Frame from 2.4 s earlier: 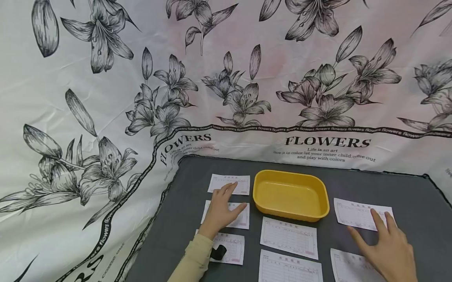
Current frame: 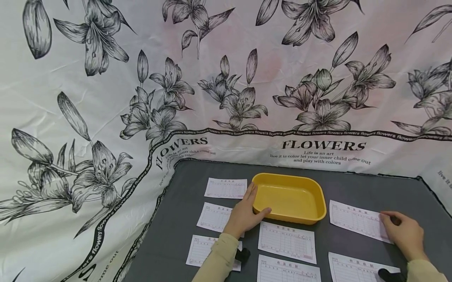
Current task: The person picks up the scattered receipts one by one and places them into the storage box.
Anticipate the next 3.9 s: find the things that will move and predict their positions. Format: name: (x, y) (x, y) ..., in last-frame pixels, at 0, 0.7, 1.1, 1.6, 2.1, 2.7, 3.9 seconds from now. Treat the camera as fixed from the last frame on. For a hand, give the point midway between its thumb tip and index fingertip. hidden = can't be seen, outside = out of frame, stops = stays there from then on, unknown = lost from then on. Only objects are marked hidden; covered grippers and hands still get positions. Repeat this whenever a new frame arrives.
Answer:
white paper receipt: (360, 221) (362, 209) (358, 194) (324, 196) (297, 199) (290, 203) (285, 202)
right hand: (386, 214) (396, 207) (388, 194) (351, 192) (318, 189) (309, 192) (307, 192)

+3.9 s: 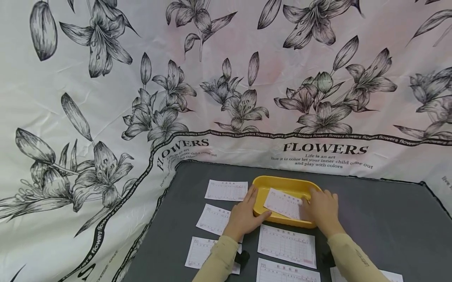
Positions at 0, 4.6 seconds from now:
white paper receipt: (339, 276) (359, 242)
right hand: (308, 194) (392, 240)

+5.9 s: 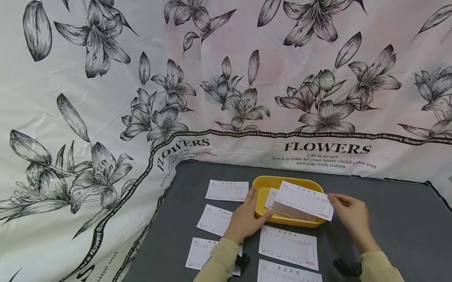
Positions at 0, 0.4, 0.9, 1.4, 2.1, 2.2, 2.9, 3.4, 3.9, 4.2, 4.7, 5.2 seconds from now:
white paper receipt: (305, 201) (295, 202) (290, 202) stops
right hand: (332, 194) (321, 194) (314, 196) (314, 198) (322, 197) (323, 201) (328, 231) (317, 240) (310, 243) (307, 243) (313, 243) (317, 243)

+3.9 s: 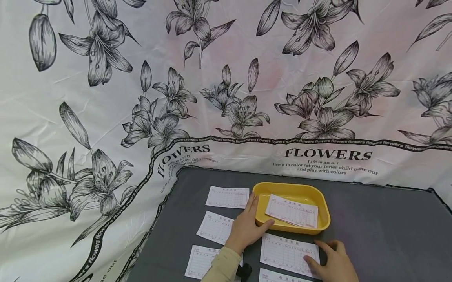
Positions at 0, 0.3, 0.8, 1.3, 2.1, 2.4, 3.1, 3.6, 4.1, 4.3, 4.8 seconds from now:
white paper receipt: (290, 255) (291, 257) (289, 257) (289, 260) (305, 240) (310, 226) (298, 206) (292, 206) (291, 211) stops
right hand: (311, 250) (309, 251) (314, 251) (318, 251) (339, 241) (342, 232) (327, 209) (320, 204) (317, 207) stops

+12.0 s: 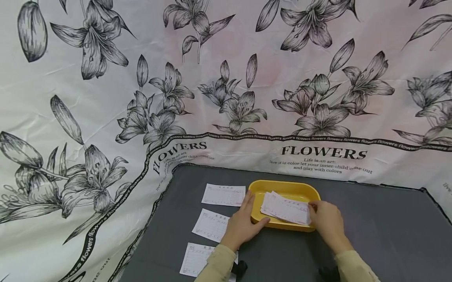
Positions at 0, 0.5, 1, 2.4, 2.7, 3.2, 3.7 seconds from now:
left hand: (263, 204) (264, 204) (265, 204) (264, 205) (264, 205) (246, 186) (219, 184)

